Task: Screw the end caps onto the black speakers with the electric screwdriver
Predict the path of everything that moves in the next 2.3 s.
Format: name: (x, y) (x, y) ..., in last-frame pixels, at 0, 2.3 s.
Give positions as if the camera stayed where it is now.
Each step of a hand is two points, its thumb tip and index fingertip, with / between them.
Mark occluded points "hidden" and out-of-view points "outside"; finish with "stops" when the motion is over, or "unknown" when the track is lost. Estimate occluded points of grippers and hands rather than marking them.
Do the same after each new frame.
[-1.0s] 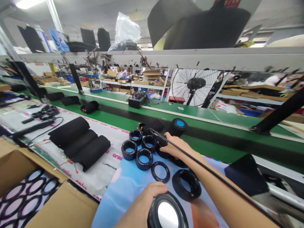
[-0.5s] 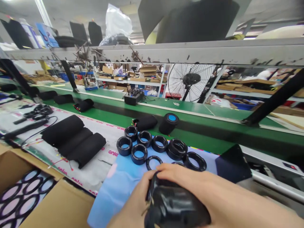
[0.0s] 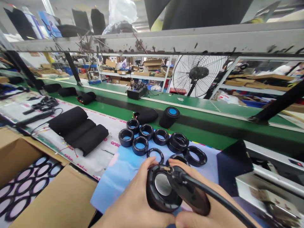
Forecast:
black speaker with silver center: (162, 190) (218, 220)
black ring end cap: (163, 186) (217, 217)
left hand: (177, 225)/(154, 157) outside/(204, 184)

